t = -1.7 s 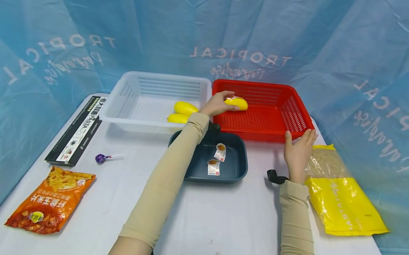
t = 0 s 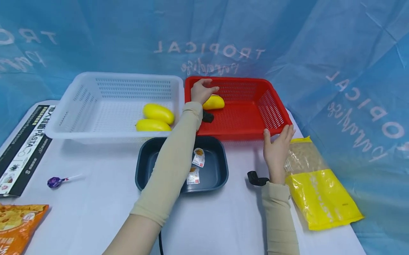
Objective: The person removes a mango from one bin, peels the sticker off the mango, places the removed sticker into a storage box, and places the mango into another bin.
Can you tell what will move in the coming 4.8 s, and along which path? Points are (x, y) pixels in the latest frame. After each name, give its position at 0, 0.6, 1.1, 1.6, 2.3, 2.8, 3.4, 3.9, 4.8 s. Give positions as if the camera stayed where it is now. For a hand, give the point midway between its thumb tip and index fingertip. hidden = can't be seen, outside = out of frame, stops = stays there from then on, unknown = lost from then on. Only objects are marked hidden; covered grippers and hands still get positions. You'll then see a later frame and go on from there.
yellow mango: (213, 103) (213, 103) (213, 103) (213, 103) (217, 103) (219, 108) (223, 102) (221, 98) (206, 123)
white fruit sticker: hidden hidden hidden hidden (216, 96) (218, 101) (219, 96) (218, 91) (204, 114)
left hand: (211, 85) (212, 90) (211, 93) (212, 95) (213, 101) (215, 105) (218, 101) (218, 96) (202, 120)

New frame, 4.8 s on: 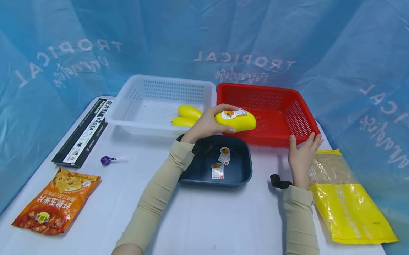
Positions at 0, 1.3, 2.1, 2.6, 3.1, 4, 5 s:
yellow mango: (236, 120) (205, 168) (210, 194) (205, 186) (217, 214) (207, 204) (207, 205)
white fruit sticker: (234, 114) (202, 163) (209, 190) (204, 182) (217, 208) (205, 199) (205, 202)
left hand: (232, 120) (200, 171) (204, 196) (199, 189) (210, 211) (201, 200) (200, 202)

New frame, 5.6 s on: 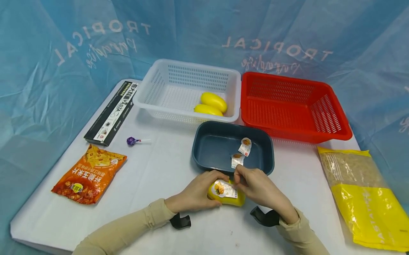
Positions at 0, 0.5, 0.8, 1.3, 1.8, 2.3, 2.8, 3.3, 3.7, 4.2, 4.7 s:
white fruit sticker: (225, 189) (225, 189) (223, 188) (226, 188) (244, 177) (254, 158) (254, 161) (252, 163) (251, 164) (251, 164) (255, 163)
right hand: (232, 184) (229, 181) (225, 187) (229, 183) (245, 173) (249, 149) (248, 151) (246, 153) (246, 153) (243, 148) (241, 153)

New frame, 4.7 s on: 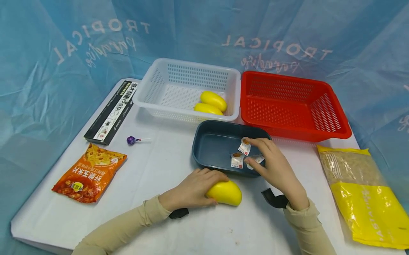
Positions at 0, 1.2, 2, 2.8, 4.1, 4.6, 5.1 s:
yellow mango: (224, 193) (219, 184) (217, 186) (215, 187) (211, 195) (209, 196) (207, 198)
left hand: (219, 190) (180, 131) (159, 110) (151, 101) (143, 100) stops
right hand: (241, 151) (214, 184) (210, 186) (209, 189) (202, 196) (201, 198) (198, 198)

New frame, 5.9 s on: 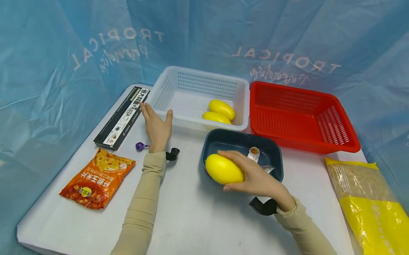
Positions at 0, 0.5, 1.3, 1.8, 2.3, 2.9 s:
yellow mango: (224, 170) (236, 135) (238, 119) (238, 110) (227, 102) (210, 101)
right hand: (216, 170) (228, 134) (233, 119) (232, 108) (222, 101) (206, 100)

